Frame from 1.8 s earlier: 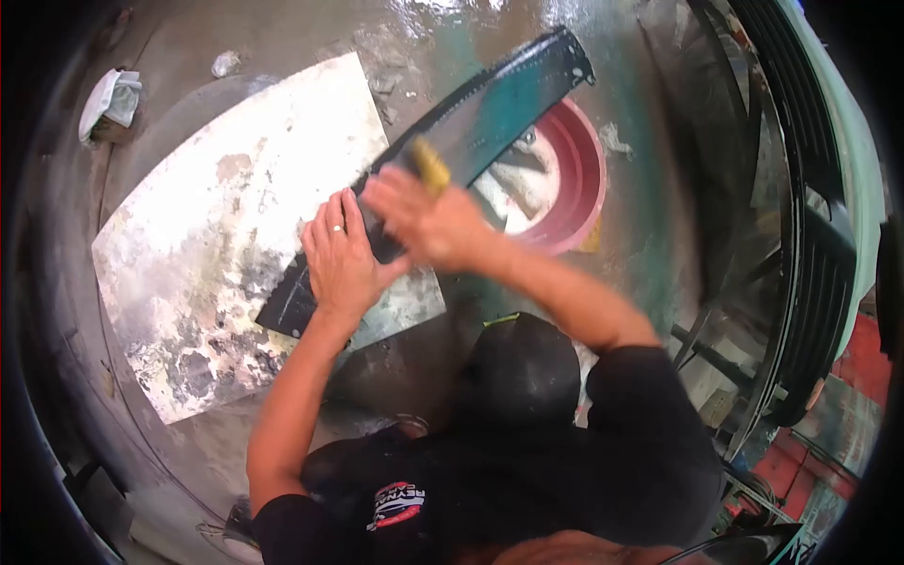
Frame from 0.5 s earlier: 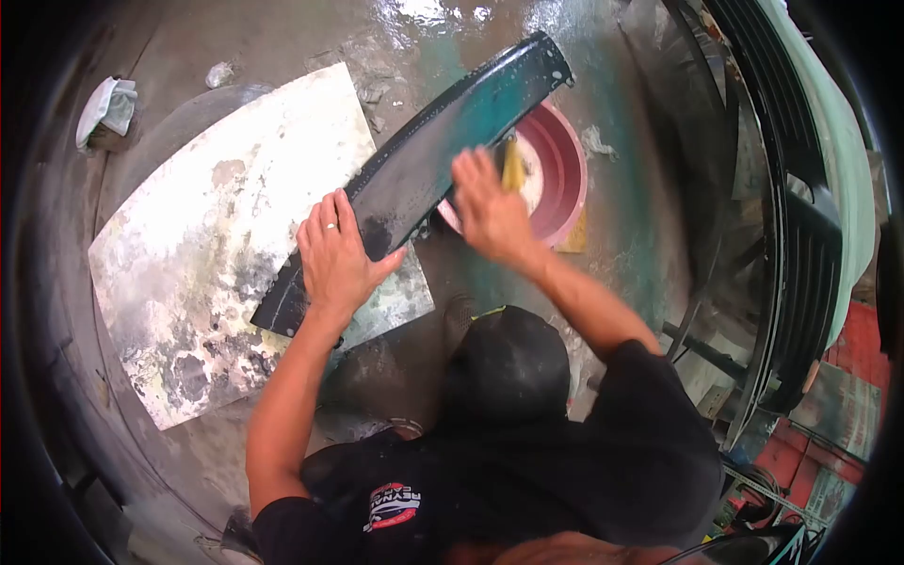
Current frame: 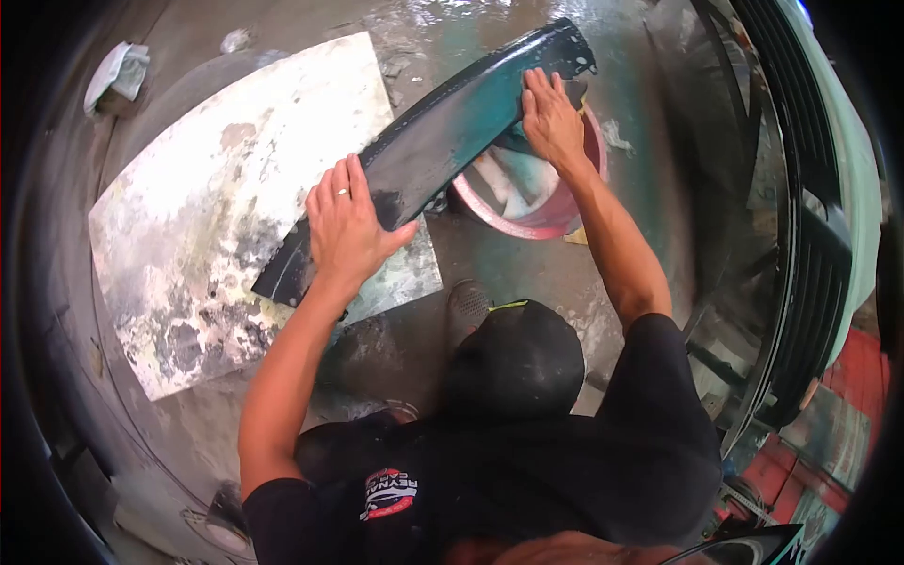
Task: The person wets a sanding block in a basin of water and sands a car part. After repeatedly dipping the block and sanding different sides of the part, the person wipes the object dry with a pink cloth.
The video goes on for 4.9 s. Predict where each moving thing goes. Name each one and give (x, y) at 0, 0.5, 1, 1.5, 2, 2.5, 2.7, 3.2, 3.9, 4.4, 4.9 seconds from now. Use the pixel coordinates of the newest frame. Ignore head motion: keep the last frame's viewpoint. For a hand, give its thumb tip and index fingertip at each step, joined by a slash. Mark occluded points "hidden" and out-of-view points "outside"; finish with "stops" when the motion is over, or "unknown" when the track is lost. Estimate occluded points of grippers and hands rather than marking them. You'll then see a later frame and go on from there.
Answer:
long black car trim panel: (431, 145) (415, 153) (396, 170) (393, 184) (401, 175) (417, 155) (446, 126) (444, 131) (247, 157) (117, 232) (236, 10)
yellow sanding block with sandpaper: (572, 96) (505, 85) (541, 65) (517, 78) (547, 99) (533, 99) (415, 170) (604, 91) (547, 83) (471, 157) hidden
left hand: (403, 220)/(350, 152) (410, 218)/(334, 144) (359, 274)/(282, 205) (347, 284)/(277, 226) (349, 286)/(295, 217) (349, 286)/(293, 219) (348, 287)/(296, 218) (364, 280)/(311, 200) (198, 401)/(207, 334) (154, 450)/(174, 307) (146, 273)/(262, 126)
right hand: (524, 92)/(524, 67) (446, 105)/(440, 86) (486, 58)/(487, 40) (468, 87)/(461, 71) (486, 137)/(472, 106) (478, 133)/(473, 109) (404, 232)/(368, 211) (602, 98)/(584, 95) (548, 76)/(530, 63) (485, 164)/(466, 151) (484, 153)/(485, 144)

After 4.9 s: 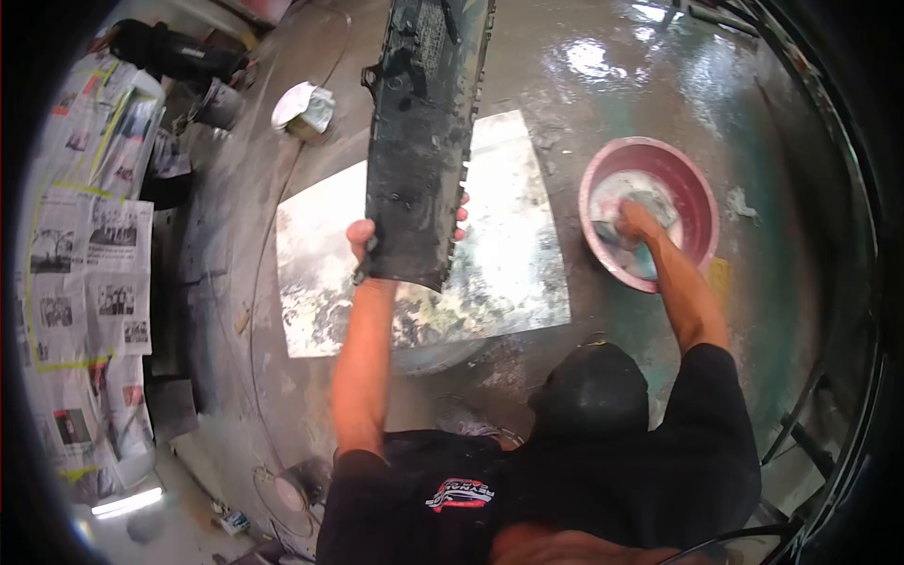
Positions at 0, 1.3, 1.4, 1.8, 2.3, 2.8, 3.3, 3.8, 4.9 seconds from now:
long black car trim panel: (427, 99) (520, 140) (461, 91) (391, 84) (546, 138) (523, 140) (536, 131) (521, 163) (490, 221)
pink cloth: hidden (500, 46) (451, 118) (427, 191) (591, 60) (545, 53) (569, 32) (564, 3) (558, 60)
left hand: (366, 223)/(446, 169) (502, 218)/(537, 193) (453, 190)/(490, 178) (388, 152)/(442, 135) (471, 279)/(484, 204) (538, 108)/(550, 91) (532, 136)/(554, 117) (510, 116)/(546, 134) (491, 118)/(487, 127)
right hand: (620, 218)/(622, 211) (499, 67)/(513, 32) (458, 146)/(458, 114) (435, 207)/(426, 156) (594, 21)/(614, 16) (562, 29)/(590, 30) (552, 23)/(588, 6) (546, 41)/(552, 1) (579, 27)/(575, 27)

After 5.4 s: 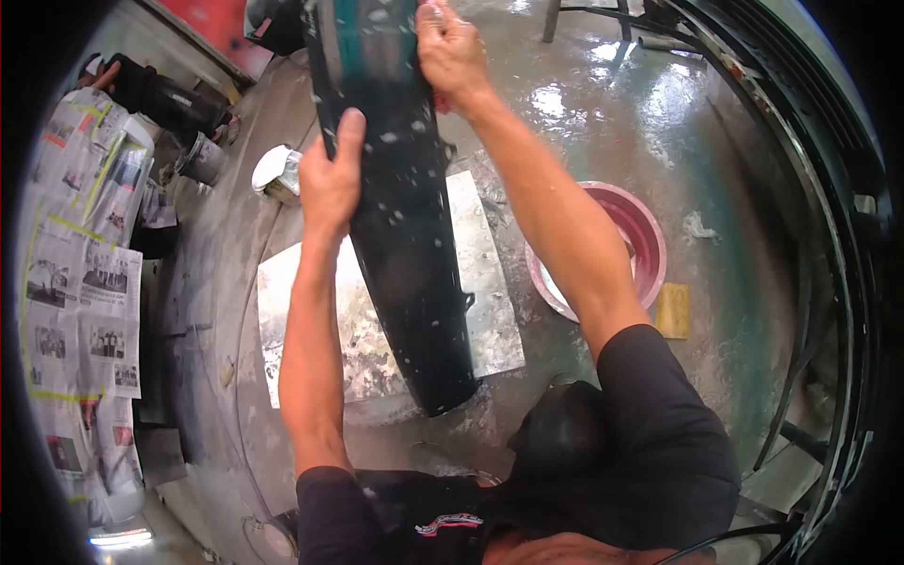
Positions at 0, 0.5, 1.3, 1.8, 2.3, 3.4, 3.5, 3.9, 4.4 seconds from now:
long black car trim panel: (395, 177) (258, 186) (238, 229) (297, 212) (368, 171) (451, 242) (443, 230) (324, 184) (300, 249)
pink cloth: (435, 64) (362, 106) (401, 230) (367, 223) (501, 119) (574, 60) (525, 36) (346, 200) (550, 270)
left hand: (352, 107)/(361, 138) (159, 149)/(190, 138) (124, 224)/(145, 180) (227, 188)/(241, 172) (360, 217)/(341, 216) (413, 278)/(402, 281) (418, 251)/(412, 256) (295, 196)/(332, 178) (251, 231)/(271, 220)
right hand: (409, 26)/(422, 18) (336, 73)/(344, 49) (407, 211)/(393, 200) (360, 225)/(357, 209) (495, 130)/(496, 107) (573, 34)/(580, 21) (507, 51)/(514, 35) (362, 274)/(347, 245) (582, 247)/(571, 245)

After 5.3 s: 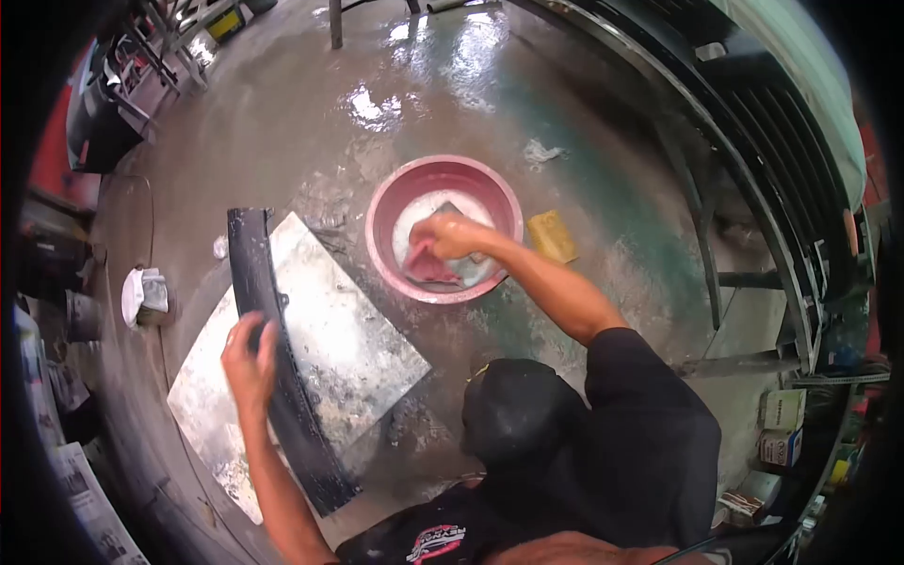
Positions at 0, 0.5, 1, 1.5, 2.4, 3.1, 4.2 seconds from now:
long black car trim panel: (280, 370) (269, 353) stops
pink cloth: (427, 263) (429, 190) (409, 219) (402, 234) (402, 235) (372, 239) (396, 240)
left hand: (270, 323)/(260, 314) (397, 201)/(422, 192) (426, 232)/(432, 227) (431, 259)/(426, 254) (401, 249)/(391, 222) (431, 273)/(426, 269) (384, 260)/(372, 237)
right hand: (426, 242)/(413, 237) (436, 164)/(430, 152) (457, 240)/(438, 204) (417, 237)/(395, 218) (429, 266)/(407, 214) (379, 225)/(365, 222) (401, 260)/(381, 222)

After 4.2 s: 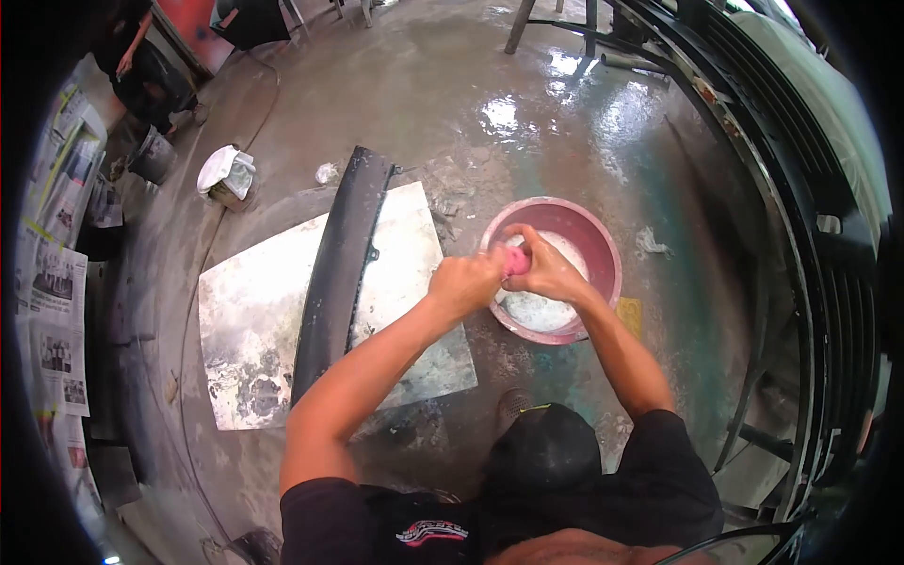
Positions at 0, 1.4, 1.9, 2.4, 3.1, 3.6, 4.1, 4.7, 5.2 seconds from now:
pink cloth: (514, 261) (518, 267) (410, 262) (332, 329) (265, 299) (325, 290) (319, 291) (273, 301) (319, 290)
left hand: (496, 272)/(496, 247) (509, 274)/(500, 263) (418, 288)/(398, 262) (278, 310)/(297, 291) (177, 280)/(197, 272) (236, 255)/(271, 253) (232, 281)/(251, 273) (226, 252)/(283, 274) (312, 295)/(314, 273)
right hand: (511, 281)/(507, 238) (521, 263)/(521, 258) (411, 265)/(418, 216) (361, 303)/(349, 273) (318, 251)/(328, 240) (327, 195)/(354, 217) (371, 230)/(359, 234) (277, 311)/(290, 295) (325, 279)/(296, 277)

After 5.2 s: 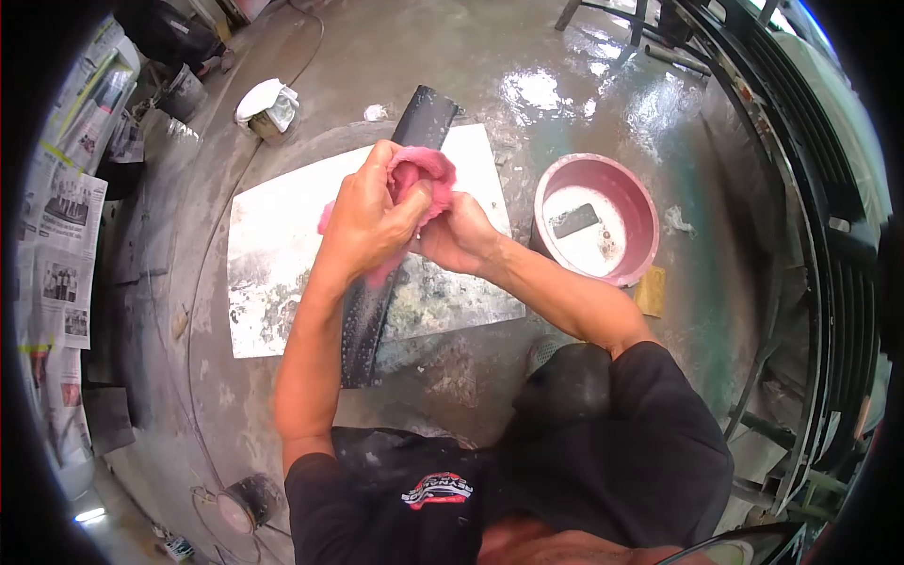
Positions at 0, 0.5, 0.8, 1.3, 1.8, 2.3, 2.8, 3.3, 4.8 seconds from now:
long black car trim panel: (381, 254) (387, 222) (390, 220) (383, 206) (491, 117) (529, 112) (419, 71) (409, 52) (337, 66)
pink cloth: (417, 181) (558, 125) (562, 132) (548, 137) (533, 91) outside (771, 57) outside (337, 137)
left hand: (422, 175)/(421, 159) (385, 291)/(332, 254) (400, 293)/(339, 253) (371, 244)/(339, 246) (465, 181)/(428, 156) (403, 280)/(375, 291) (340, 300)/(324, 288) (368, 329)/(351, 282) (343, 267)/(321, 258)
right hand: (420, 174)/(383, 172) (621, 128)/(567, 98) (621, 111)/(556, 67) (605, 129)/(561, 96) (529, 64)/(568, 58) outside (804, 75)/(794, 43) unknown

